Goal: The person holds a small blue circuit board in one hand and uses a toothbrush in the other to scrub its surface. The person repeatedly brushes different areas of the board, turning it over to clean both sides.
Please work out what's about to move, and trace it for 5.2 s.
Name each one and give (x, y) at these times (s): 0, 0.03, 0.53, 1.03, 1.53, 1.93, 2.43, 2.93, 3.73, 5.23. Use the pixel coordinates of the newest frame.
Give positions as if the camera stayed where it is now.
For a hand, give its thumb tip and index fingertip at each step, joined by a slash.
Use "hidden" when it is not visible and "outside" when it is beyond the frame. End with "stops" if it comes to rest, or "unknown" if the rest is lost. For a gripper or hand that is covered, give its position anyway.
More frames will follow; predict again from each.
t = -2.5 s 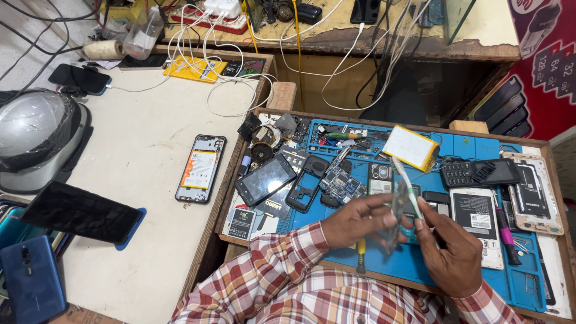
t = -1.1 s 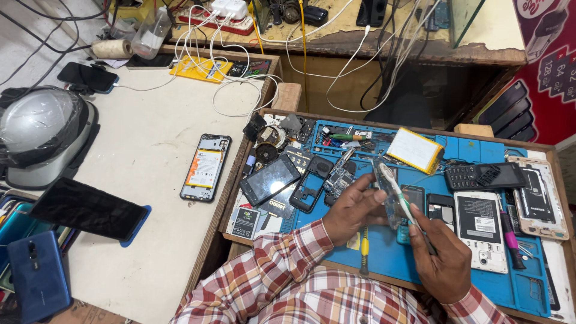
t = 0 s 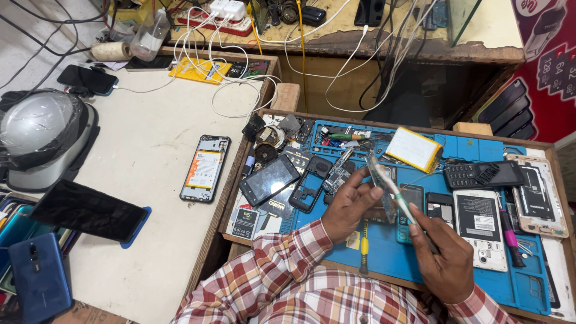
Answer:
small blue circuit board: (383, 187) (383, 187) (360, 170) (366, 175) (365, 179) (363, 177) (366, 180) (363, 178) (375, 186) (387, 189)
white and green toothbrush: (404, 206) (408, 205) (394, 214) (398, 208) (388, 215) (383, 219) (389, 214) (399, 206) (407, 200) (408, 204)
left hand: (378, 191)/(383, 169) (378, 192)/(384, 169) (360, 177)/(367, 162) (352, 169)/(381, 178) (351, 168)/(375, 173) (347, 168)/(368, 174) (350, 172)/(373, 173) (346, 165)/(372, 170) (360, 181)/(373, 158) (382, 210)/(372, 159)
right hand: (414, 227)/(415, 202) (416, 226)/(416, 201) (403, 232)/(402, 206) (409, 230)/(408, 205) (408, 239)/(399, 214) (404, 240)/(392, 218) (410, 236)/(400, 213) (416, 231)/(407, 207) (413, 226)/(413, 201) (409, 233)/(410, 207)

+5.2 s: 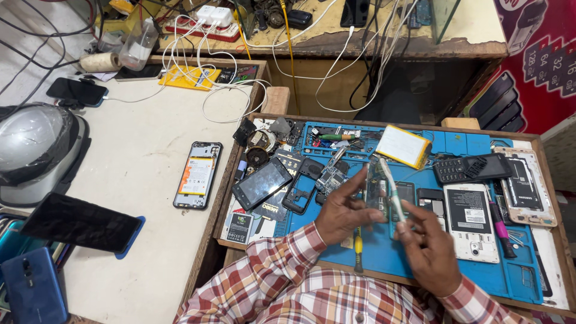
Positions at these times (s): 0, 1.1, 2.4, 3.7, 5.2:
small blue circuit board: (376, 189) (379, 199) (344, 177) (349, 183) (331, 168)
white and green toothbrush: (398, 202) (401, 202) (374, 218) (383, 211) (378, 218)
left hand: (372, 210)/(360, 160) (386, 229)/(375, 162) (345, 182)/(341, 153) (355, 194)/(336, 149) (362, 195)/(320, 143)
right hand: (400, 231)/(400, 205) (404, 227)/(406, 202) (384, 242)/(380, 215) (391, 235)/(387, 211) (388, 239)/(383, 215)

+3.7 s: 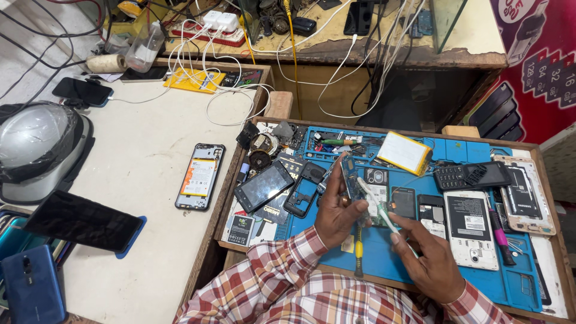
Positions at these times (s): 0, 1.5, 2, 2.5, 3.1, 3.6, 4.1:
small blue circuit board: (353, 187) (336, 172) (340, 174) (345, 178) (362, 195) (356, 188) (359, 194)
left hand: (359, 198)/(341, 152) (365, 199)/(325, 147) (365, 198)/(330, 147) (364, 197)/(333, 146) (361, 193)/(356, 155) (349, 179)/(353, 150) (340, 180)/(364, 154)

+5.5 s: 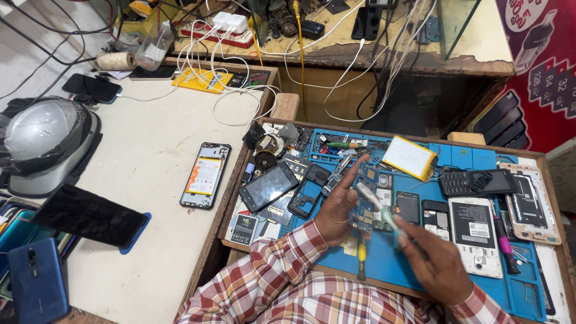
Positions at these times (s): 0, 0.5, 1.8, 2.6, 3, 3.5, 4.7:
small blue circuit board: (364, 198) (341, 174) (357, 187) (375, 201) (355, 185) (370, 208) (358, 195)
left hand: (351, 191)/(364, 157) (361, 192)/(326, 145) (372, 205)/(346, 151) (386, 238)/(357, 155) (370, 213)/(354, 152) (362, 225)/(380, 169) (342, 215)/(378, 168)

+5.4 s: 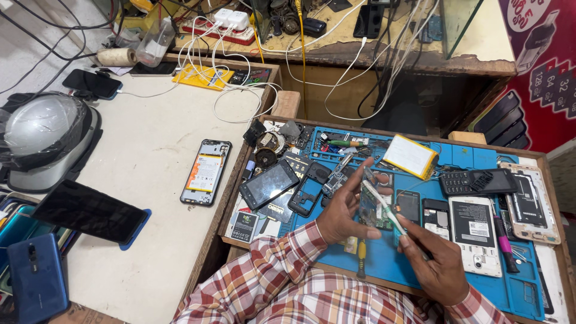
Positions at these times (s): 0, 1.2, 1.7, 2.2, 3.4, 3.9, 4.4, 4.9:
small blue circuit board: (368, 198) (374, 200) (375, 210) (378, 216) (372, 204) (369, 204) (349, 183) (361, 193)
white and green toothbrush: (392, 217) (398, 212) (386, 220) (392, 214) (383, 222) (383, 222) (376, 228) (374, 224)
left hand: (381, 235)/(368, 157) (378, 225)/(365, 159) (375, 237)/(381, 173) (376, 251)/(382, 171) (365, 222)/(376, 168) (367, 240)/(375, 167) (315, 188)/(370, 161) (329, 196)/(383, 174)
right hand: (403, 244)/(402, 219) (408, 241)/(409, 216) (394, 246)/(394, 220) (400, 242)/(402, 215) (392, 248)/(391, 222) (393, 249)/(392, 222) (388, 252)/(385, 225) (384, 250)/(382, 224)

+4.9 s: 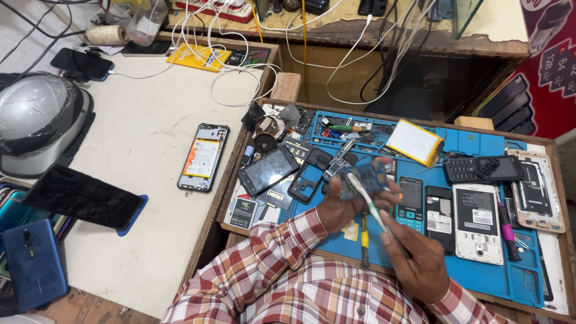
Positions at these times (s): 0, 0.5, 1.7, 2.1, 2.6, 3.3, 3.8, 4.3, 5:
small blue circuit board: (364, 180) (364, 182) (357, 170) (351, 167) (351, 173) (362, 191) (369, 197) (351, 171) (351, 174)
white and green toothbrush: (375, 212) (382, 212) (377, 211) (376, 213) (379, 206) (393, 199) (393, 201) (373, 215) (377, 210)
left hand: (330, 183)/(386, 160) (375, 219)/(364, 143) (350, 188)/(364, 146) (346, 187)/(356, 141) (333, 192)/(362, 143) (341, 212)/(380, 150) (350, 225)/(388, 159) (334, 194)/(364, 139) (324, 188)/(361, 139)
right hand: (385, 238)/(384, 211) (395, 237)/(388, 212) (387, 240)/(388, 214) (385, 242)/(385, 215) (387, 234)/(386, 208) (398, 226)/(399, 199) (398, 229)/(400, 203) (386, 238)/(385, 212) (388, 234)/(385, 208)

